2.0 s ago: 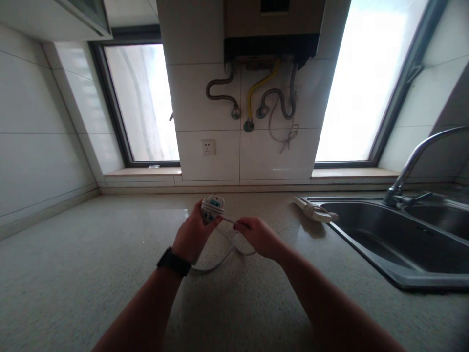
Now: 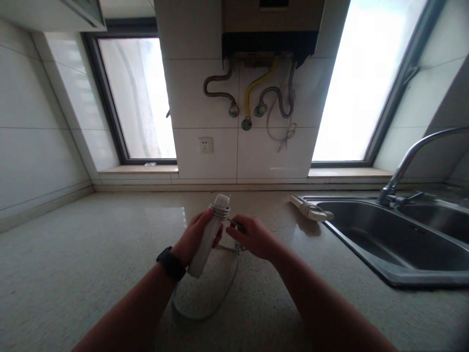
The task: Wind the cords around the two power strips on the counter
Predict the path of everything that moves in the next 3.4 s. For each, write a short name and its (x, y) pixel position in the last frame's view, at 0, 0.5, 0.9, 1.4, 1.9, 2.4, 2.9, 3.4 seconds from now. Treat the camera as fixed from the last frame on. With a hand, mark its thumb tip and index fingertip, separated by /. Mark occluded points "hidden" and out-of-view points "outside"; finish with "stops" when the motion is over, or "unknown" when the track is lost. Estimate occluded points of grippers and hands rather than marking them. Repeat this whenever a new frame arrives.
white power strip with blue sockets: (210, 234) (212, 227) (204, 209) (221, 221) (241, 259) (240, 256) (223, 237) (214, 234)
left hand: (213, 209)/(220, 221) (224, 217)/(221, 216) (214, 214)/(200, 202) (229, 234)/(216, 208) (246, 281)/(243, 250) (248, 291)/(241, 236) (232, 233)/(226, 223) (213, 206)/(223, 219)
right hand: (227, 229)/(233, 235) (232, 230)/(231, 233) (231, 230)/(231, 235) (233, 232)/(237, 232) (235, 250)/(238, 244) (236, 233)/(244, 230) (232, 224)/(235, 226) (240, 225)/(241, 229)

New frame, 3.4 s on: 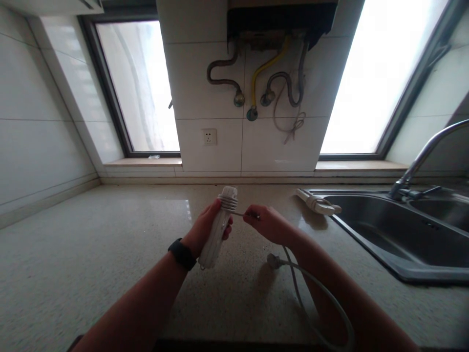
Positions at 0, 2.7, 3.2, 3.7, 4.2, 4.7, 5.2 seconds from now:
white power strip with blue sockets: (219, 226) (226, 235) (216, 228) (240, 246) (239, 246) (243, 245) (246, 248)
left hand: (219, 198)/(229, 211) (242, 246)/(232, 224) (226, 206)/(226, 214) unknown
right hand: (246, 218)/(246, 221) (241, 238)/(250, 243) (246, 231)/(255, 243) (240, 246)/(242, 241) (237, 241)/(241, 222) (240, 220)/(250, 233) (245, 220)/(255, 229)

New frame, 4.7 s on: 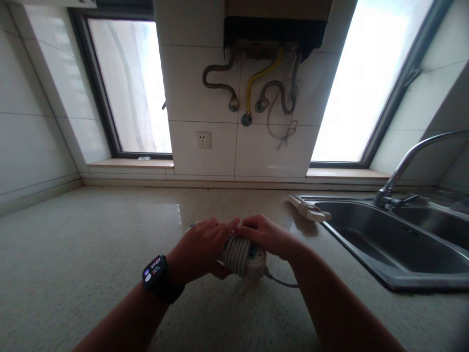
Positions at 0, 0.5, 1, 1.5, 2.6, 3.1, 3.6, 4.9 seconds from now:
white power strip with blue sockets: (234, 254) (238, 258) (214, 221) (206, 218) (240, 270) (241, 266) (241, 266) (204, 207)
left hand: (229, 269)/(239, 222) (238, 263)/(242, 229) (221, 216)/(221, 213) (216, 213)/(214, 217) (232, 291)/(239, 276) (237, 298)/(247, 263) unknown
right hand: (233, 227)/(243, 242) (237, 228)/(247, 237) (238, 217)/(238, 225) (243, 225)/(244, 226) (228, 259)/(235, 252) (231, 242)/(240, 247) (234, 235)/(246, 233) (236, 236)/(228, 230)

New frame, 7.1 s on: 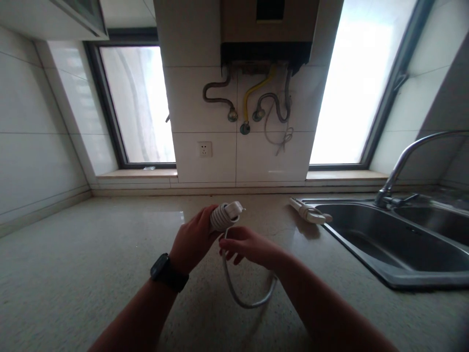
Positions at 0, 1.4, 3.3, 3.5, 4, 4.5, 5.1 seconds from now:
white power strip with blue sockets: (222, 218) (210, 215) (216, 263) (218, 261) (219, 245) (207, 232) (211, 236)
left hand: (219, 229)/(217, 208) (210, 225)/(205, 200) unknown
right hand: (218, 242)/(221, 247) (236, 238)/(238, 246) (235, 243)/(241, 244) (236, 240)/(242, 241) (238, 233)/(239, 233) (249, 223)/(247, 222) (244, 238)/(246, 243)

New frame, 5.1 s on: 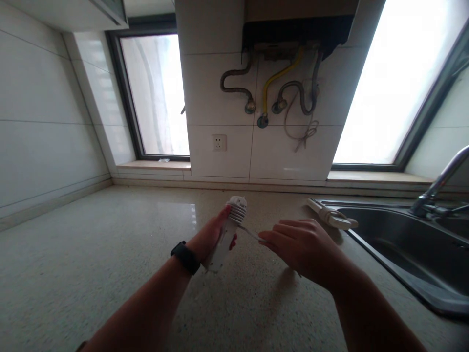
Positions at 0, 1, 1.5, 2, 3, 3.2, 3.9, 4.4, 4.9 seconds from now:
white power strip with blue sockets: (226, 234) (259, 267) (266, 269) (236, 234) (227, 231) (219, 227) (226, 233) (229, 235) (230, 241)
right hand: (263, 240)/(265, 245) (255, 259)/(262, 254) (255, 235)/(259, 240) (252, 231)/(255, 241) (253, 236)/(254, 245) (252, 240)/(243, 232) (244, 229)/(241, 236) (240, 232)/(246, 214) (241, 232)/(241, 215)

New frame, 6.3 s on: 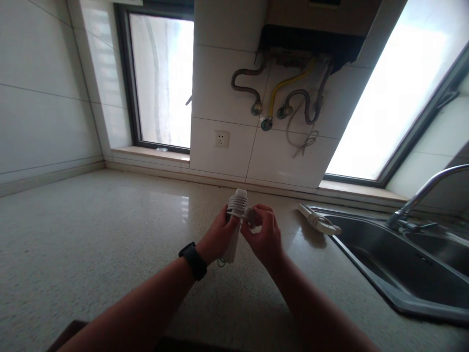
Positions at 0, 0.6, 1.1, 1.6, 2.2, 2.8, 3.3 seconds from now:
right hand: (246, 221)/(252, 211) (246, 220)/(248, 207) (244, 219)/(243, 200) (248, 214)/(241, 208) (253, 214)/(251, 206) (256, 223)/(258, 216) (239, 235)/(243, 217)

